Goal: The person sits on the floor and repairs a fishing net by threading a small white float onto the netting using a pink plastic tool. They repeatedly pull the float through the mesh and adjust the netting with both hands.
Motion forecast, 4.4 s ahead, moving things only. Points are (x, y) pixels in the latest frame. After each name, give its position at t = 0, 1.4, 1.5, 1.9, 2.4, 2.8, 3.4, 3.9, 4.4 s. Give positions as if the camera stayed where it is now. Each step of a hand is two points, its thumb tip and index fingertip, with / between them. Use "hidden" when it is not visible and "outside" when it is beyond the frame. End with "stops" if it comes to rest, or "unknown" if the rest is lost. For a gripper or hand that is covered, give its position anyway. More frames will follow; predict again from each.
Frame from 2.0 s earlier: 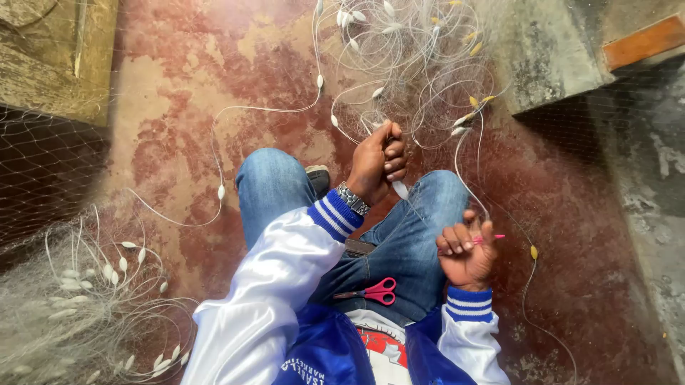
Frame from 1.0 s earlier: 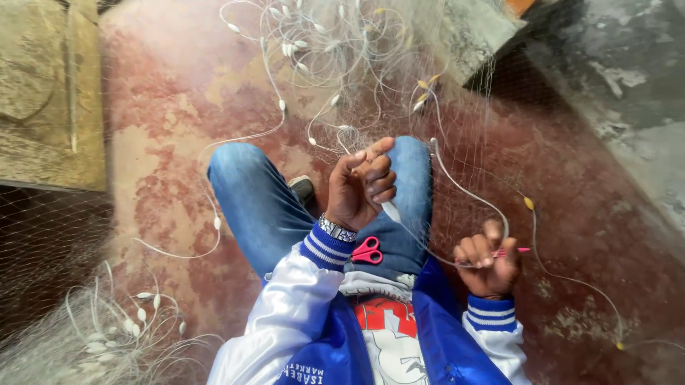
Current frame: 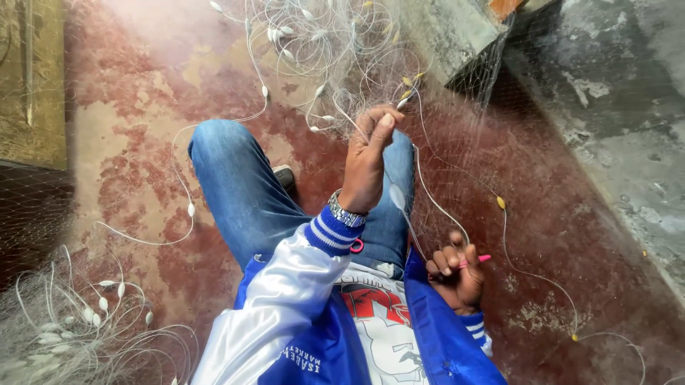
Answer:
pink plastic netting needle: (469, 262) (463, 265) (449, 261) (412, 237) (384, 212) (382, 201) (391, 197) (399, 104) (349, 6)
clear fishing net with white cord and floats: (385, 150) (390, 114) (387, 111) (358, 103) (314, 92) (319, 96) (316, 84) (295, 50) (291, 39)
left hand: (390, 118)/(401, 117) (384, 62)/(399, 54) (384, 56)/(396, 51) (323, 30)/(334, 43) (274, 15)/(289, 21) (321, 37)/(291, 39) (304, 28)/(276, 28) (321, 37)/(292, 25) (320, 32)/(295, 20)
right hand: (472, 246)/(456, 238) (485, 262)/(472, 271) (480, 256)/(467, 268) (446, 218)/(434, 240) (412, 189)/(403, 211) (405, 177)/(396, 195) (372, 194)/(373, 199) (397, 112)/(399, 105) (352, 19)/(342, 6)

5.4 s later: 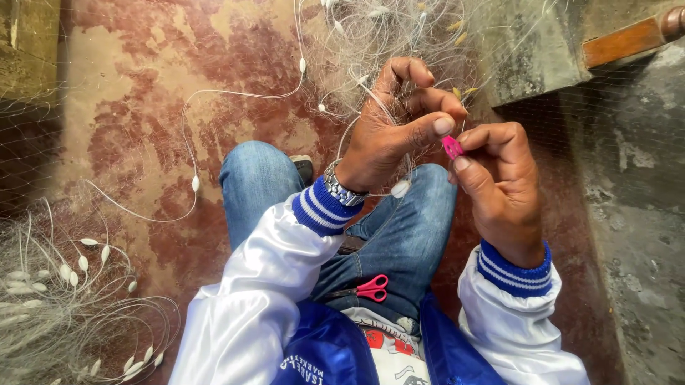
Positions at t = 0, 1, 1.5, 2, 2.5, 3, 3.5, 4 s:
pink plastic netting needle: (453, 148) (605, 204) (591, 179) (485, 150) (520, 134) (507, 142) (509, 135) (482, 107)
clear fishing net with white cord and floats: (405, 115) (392, 107) (396, 109) (402, 120) stops
left hand: (448, 122)/(426, 84) (427, 101)/(404, 77) (433, 106)/(405, 83) (443, 120)/(419, 94) (443, 117)/(424, 89) stops
right hand: (460, 158)/(469, 147) (588, 204)/(559, 198) (556, 180)/(570, 155) (459, 129)/(467, 119) (491, 128)/(487, 129) (482, 131)/(483, 128) (477, 126)/(480, 125) (494, 118)/(489, 105)

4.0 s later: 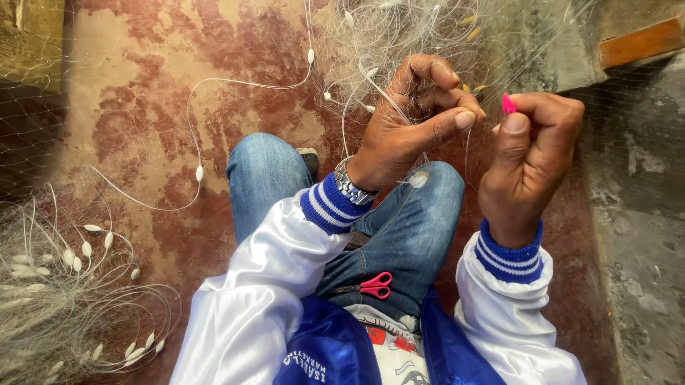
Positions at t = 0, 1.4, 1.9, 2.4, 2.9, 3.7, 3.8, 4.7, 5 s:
pink plastic netting needle: (508, 107) (431, 216) (483, 133) (502, 152) (589, 270) (489, 258) (486, 263) (492, 132) (497, 141)
clear fishing net with white cord and floats: (420, 115) (416, 113) (418, 112) (420, 113) (419, 113) (428, 132) (428, 132) (424, 123) (423, 126)
left hand: (466, 119)/(450, 85) (468, 115)/(446, 87) (464, 117)/(445, 88) (469, 120)/(445, 94) (469, 119)/(442, 96) (472, 135)/(482, 121) (470, 135)/(481, 118) (474, 123)/(469, 117) (474, 125)/(472, 119)
right hand: (521, 119)/(515, 105) (436, 222)/(433, 207) (488, 140)/(487, 137) (497, 159)/(490, 138) (609, 303)/(607, 273) (483, 261)/(474, 236) (484, 265)/(473, 242) (494, 132)/(492, 119) (499, 151)/(523, 130)

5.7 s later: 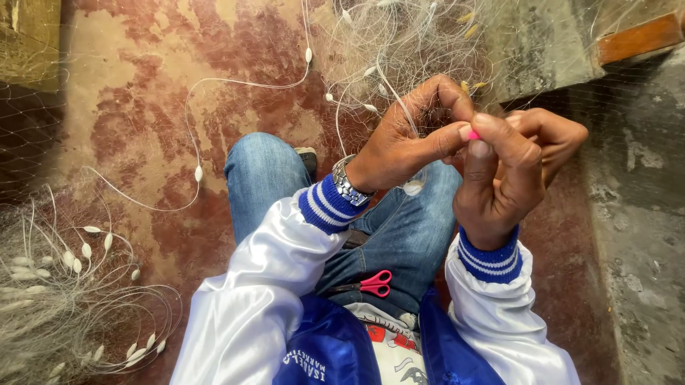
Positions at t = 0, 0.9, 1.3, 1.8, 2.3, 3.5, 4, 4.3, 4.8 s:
pink plastic netting needle: (475, 136) (619, 247) (614, 245) (490, 237) (429, 312) (532, 358) (489, 328) (514, 325) outside
clear fishing net with white cord and floats: (424, 124) (426, 121) (423, 125) (431, 122) (428, 202) (468, 343) (458, 347) outside (467, 310)
left hand: (472, 130)/(460, 126) (474, 131)/(461, 116) (476, 130)/(463, 118) (471, 122)/(465, 107) (474, 190)/(473, 175) (541, 300)/(520, 322) (531, 298)/(488, 317) (586, 335)/(554, 358) (517, 276)/(487, 257)
right hand: (488, 142)/(485, 115) (664, 314)/(646, 252) (673, 296)/(635, 255) (494, 239)/(492, 229) (428, 331)/(394, 322) (535, 371)/(511, 354) (488, 343)/(471, 318) (509, 332)/(494, 325) outside

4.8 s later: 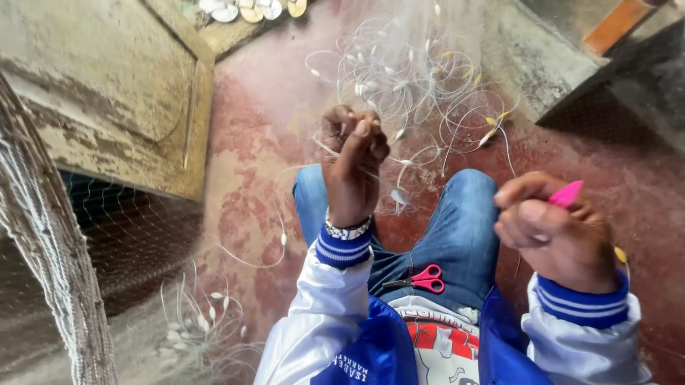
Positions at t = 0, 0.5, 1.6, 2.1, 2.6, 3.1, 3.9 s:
pink plastic netting needle: (563, 197) (492, 87) hidden (541, 154) (586, 152) (413, 83) (501, 147)
clear fishing net with white cord and floats: (360, 158) (337, 159) (398, 149) (398, 144) (424, 138) (365, 136) (389, 97)
left hand: (368, 127)/(351, 123) (336, 132)/(315, 118) (409, 122)/(395, 108) (411, 116)/(398, 88) (440, 99)/(456, 95) (356, 91)/(364, 88) (391, 67)/(394, 69)
right hand: (529, 211)/(501, 200) (486, 94)/(483, 67) outside (514, 156)/(503, 149) (557, 154)/(544, 150) (400, 92)/(388, 48) (482, 146)/(481, 152)

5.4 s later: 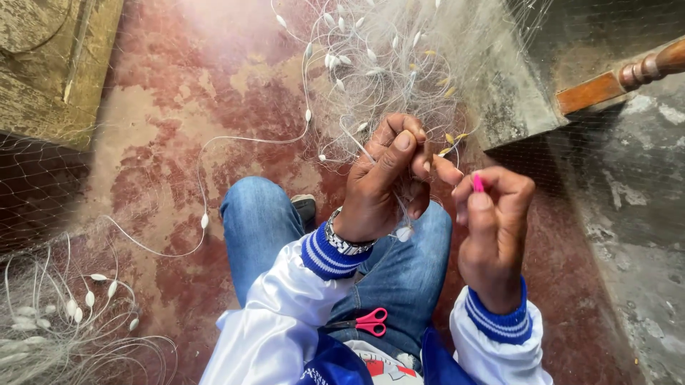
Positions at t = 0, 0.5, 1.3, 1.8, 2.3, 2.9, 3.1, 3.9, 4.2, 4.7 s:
pink plastic netting needle: (478, 186) (467, 212) (650, 287) (536, 223) (536, 241) (531, 247) (544, 246) (488, 196) (545, 224) (615, 266)
clear fishing net with white cord and floats: (394, 176) (399, 178) (393, 179) (396, 180) (420, 194) (405, 185) (402, 186) (413, 184) (416, 187) (401, 183)
left hand: (407, 137)/(421, 135) (418, 145)/(428, 146) (411, 138)/(415, 149) (419, 142)/(430, 128) (450, 163)/(464, 141) (421, 144)/(432, 158) (417, 140)/(423, 155) (439, 159)/(450, 168) (450, 167)/(456, 179) (416, 147)/(420, 159)
right hand: (481, 195)/(474, 181) (479, 208)/(470, 196) outside/(626, 295) (511, 222)/(508, 201) (514, 226)/(506, 221) (512, 235)/(501, 228) (530, 241)/(519, 226) (496, 204)/(492, 189) (546, 236)/(532, 209) (606, 265)/(593, 248)

